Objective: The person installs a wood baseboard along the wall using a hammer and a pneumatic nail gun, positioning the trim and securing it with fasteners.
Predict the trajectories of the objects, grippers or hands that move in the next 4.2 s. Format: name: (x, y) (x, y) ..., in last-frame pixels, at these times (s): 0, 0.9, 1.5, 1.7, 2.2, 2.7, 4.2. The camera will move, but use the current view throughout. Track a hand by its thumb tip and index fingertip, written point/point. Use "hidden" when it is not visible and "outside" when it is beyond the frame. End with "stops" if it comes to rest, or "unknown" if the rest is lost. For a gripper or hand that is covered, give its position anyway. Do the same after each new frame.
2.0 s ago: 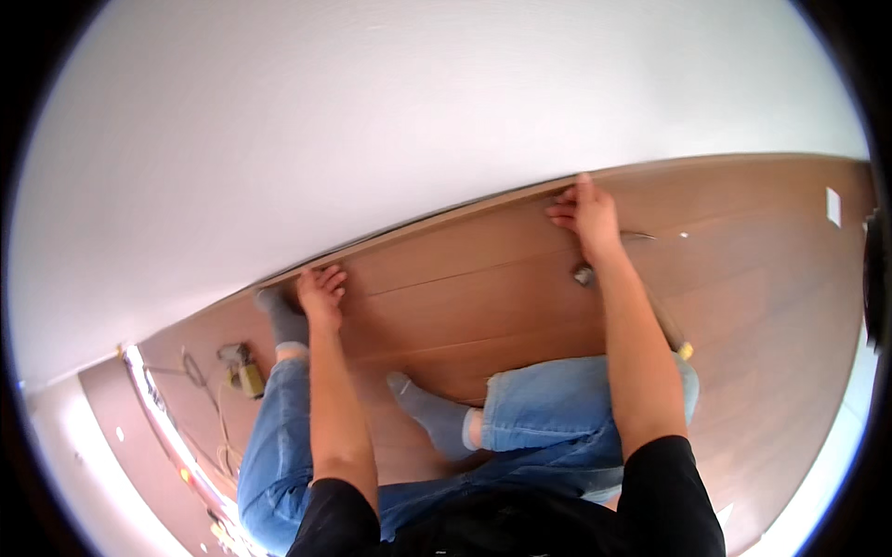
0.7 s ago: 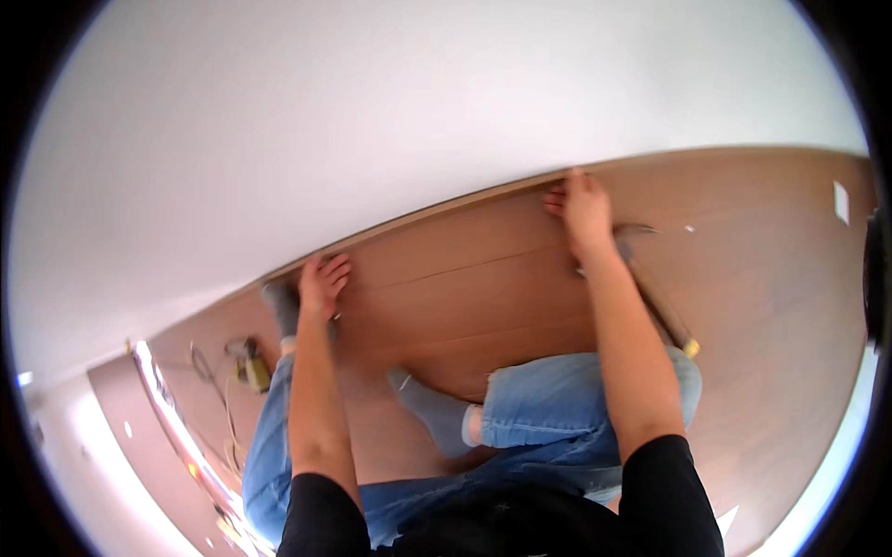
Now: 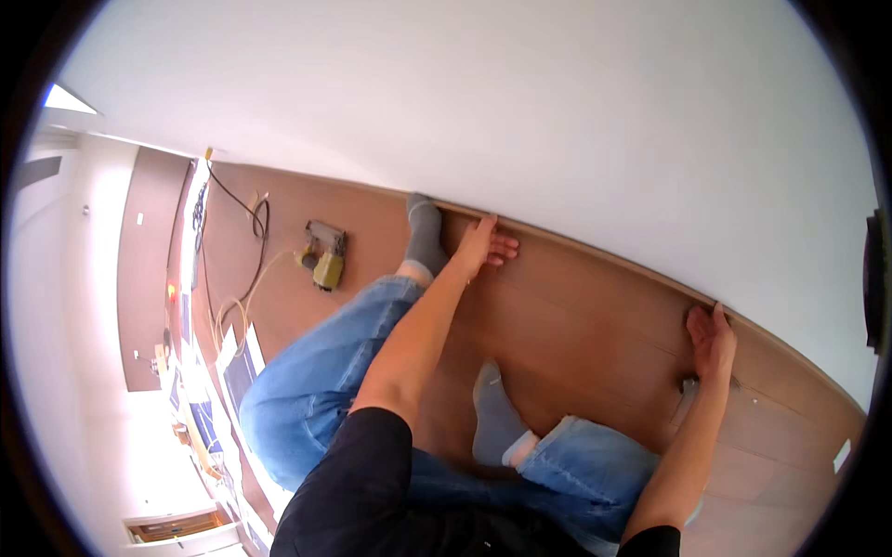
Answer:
claw hammer with wooden handle: (684, 405) (684, 405) (684, 405) (684, 405) (684, 405) (684, 405) (609, 312)
long wooden baseboard: (585, 251) (594, 250) (612, 262) (600, 258) stops
left hand: (491, 217)/(498, 229) (476, 211)/(485, 222) (488, 247)/(484, 247) (491, 245)/(486, 245) (503, 254)/(501, 245) (537, 343)/(541, 315) (488, 274)/(491, 243)
right hand: (716, 303)/(708, 305) (718, 304)/(707, 306) (710, 310)/(693, 311) (667, 311)/(656, 314) (640, 311)/(638, 311) (642, 316)/(645, 312) (599, 328)/(619, 320)

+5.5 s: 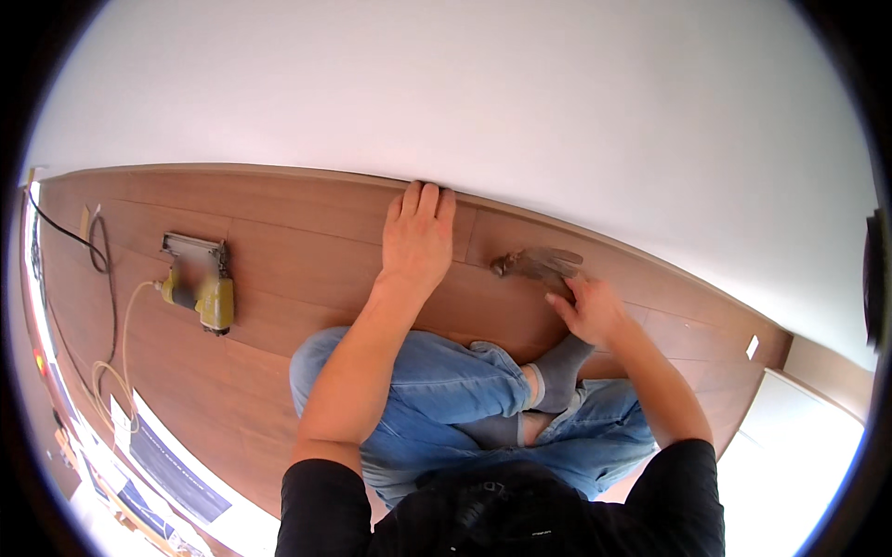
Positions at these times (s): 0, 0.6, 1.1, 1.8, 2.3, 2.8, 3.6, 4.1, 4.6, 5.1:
claw hammer with wooden handle: (555, 274) (491, 300) (498, 303) (498, 303) (426, 308) (433, 317) stops
long wooden baseboard: (460, 198) (477, 198) (484, 200) (478, 200) (488, 197) (498, 202) (485, 204) (486, 204) (490, 203) (500, 206)
left hand: (440, 220)/(447, 191) (446, 218)/(455, 190) (445, 215)/(452, 191) (445, 218)/(451, 194) (463, 213)/(463, 195) (462, 219)/(463, 202) (451, 217)/(451, 203) (443, 212)/(451, 190) (439, 213)/(453, 190) (459, 221)/(461, 196)
right hand: (555, 299)/(562, 277) (499, 314)/(491, 288) (519, 241)/(532, 210) (515, 291)/(520, 260) (436, 309)/(434, 287) (497, 244)/(487, 255) (500, 305)/(493, 313) (511, 287)/(494, 301) (550, 256)/(541, 252) (547, 244)/(553, 224)

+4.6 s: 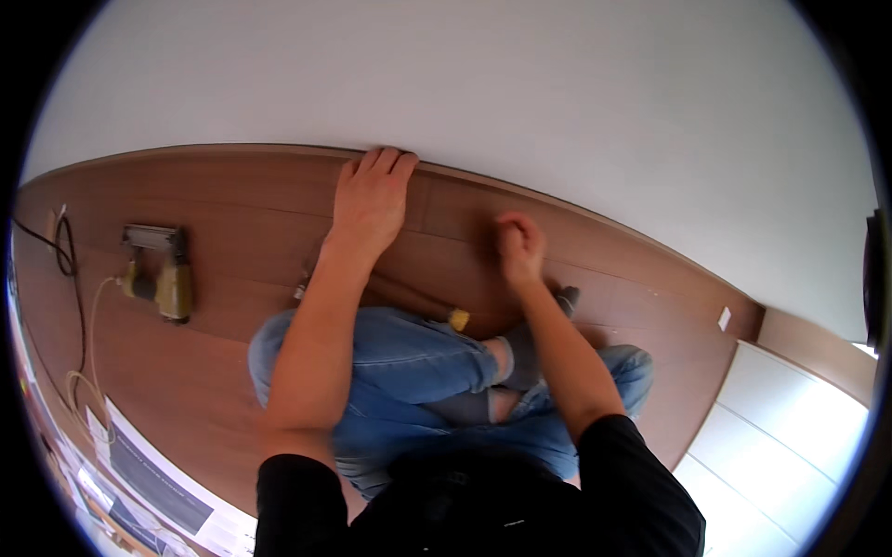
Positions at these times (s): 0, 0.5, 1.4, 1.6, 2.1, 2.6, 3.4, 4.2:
long wooden baseboard: (439, 171) (450, 175) (446, 177) (447, 177) (495, 188) (456, 181) (475, 185) (505, 184)
left hand: (387, 184)/(400, 161) (408, 192)/(409, 167) (408, 180)/(410, 164) (406, 173)/(407, 165) (342, 162)/(332, 167) (347, 157)/(339, 169) (256, 158)/(240, 154) (241, 146)/(229, 152)
right hand: (505, 225)/(496, 222) (501, 211)/(505, 190) (495, 194)/(501, 183) (491, 192)/(497, 182) (592, 227)/(591, 226) (633, 234)/(621, 234) (627, 234)/(616, 232) (606, 240)/(621, 234)

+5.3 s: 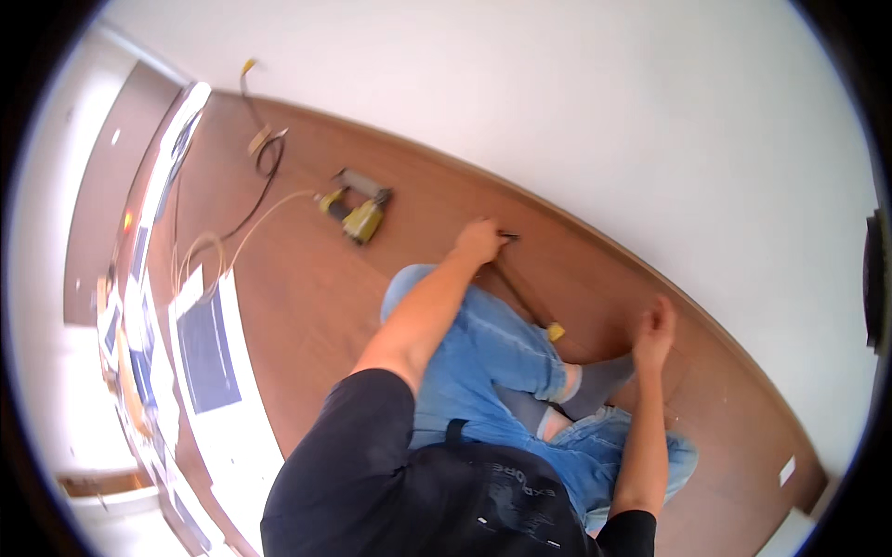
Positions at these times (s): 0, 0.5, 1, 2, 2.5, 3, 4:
claw hammer with wooden handle: (517, 288) (517, 288) (517, 288) (517, 288) (527, 254) (535, 223) (683, 355)
yellow-green pneumatic nail gun: (357, 207) (376, 205) (380, 211) (708, 412) (723, 405) (705, 403) (717, 415)
left hand: (514, 239)/(507, 232) (373, 201)/(373, 195) (359, 230)/(366, 213) (658, 436)/(690, 432) (672, 272)/(671, 266) (497, 209)/(500, 195) (621, 286)/(632, 283)
right hand: (651, 317)/(664, 303) (557, 295)/(563, 271) (562, 284)/(566, 259) (684, 451)/(694, 422) (736, 410)/(728, 411) (719, 411)/(711, 411) (651, 334)/(679, 316)

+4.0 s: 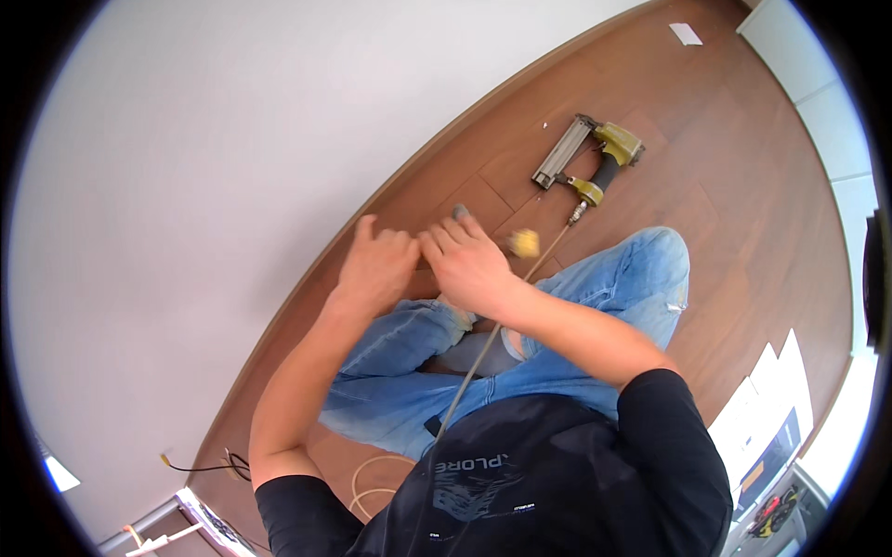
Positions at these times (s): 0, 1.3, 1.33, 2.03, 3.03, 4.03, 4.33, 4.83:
claw hammer with wooden handle: (453, 248) (436, 85) (438, 84) (436, 84) (421, 90) (416, 97) (411, 101) (418, 98)
left hand: (398, 265)/(397, 253) (367, 200)/(351, 198) (368, 200)/(352, 198) (375, 194)/(361, 193) (389, 186)/(379, 186) (386, 188)/(380, 190) (386, 188)/(381, 191) (399, 178)/(396, 181)
right hand: (442, 257)/(427, 225) (388, 103)/(401, 108) (389, 102)/(402, 107) (396, 102)/(407, 103) (395, 103)/(404, 102) (391, 109)/(406, 111) (386, 113)/(402, 113) (400, 109)/(404, 101)

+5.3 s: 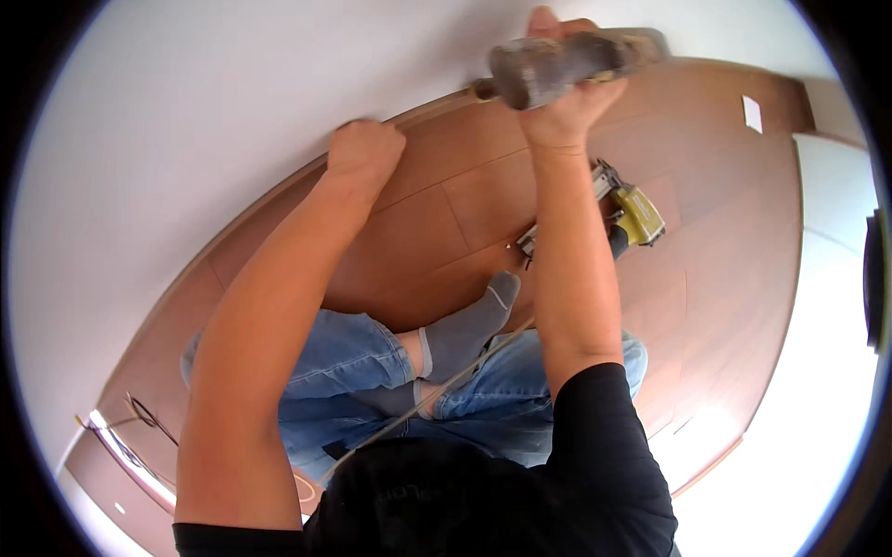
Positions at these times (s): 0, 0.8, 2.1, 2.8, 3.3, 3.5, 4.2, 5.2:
claw hammer with wooden handle: (546, 72) (506, 65) (513, 138) (537, 134) (515, 137) stops
left hand: (370, 154)/(368, 156) (365, 154)/(369, 152) (357, 141)/(349, 147) (358, 141)/(347, 145) (364, 137)/(339, 147) (351, 140)/(343, 147) (353, 147)/(351, 152) (346, 146)/(346, 151)
right hand: (508, 31)/(531, 42) (514, 38)/(525, 36) (511, 152)/(503, 124) (539, 147)/(531, 119) (521, 157)/(522, 129) (479, 182)/(477, 172) (499, 134)/(480, 123) (409, 150)/(427, 132)

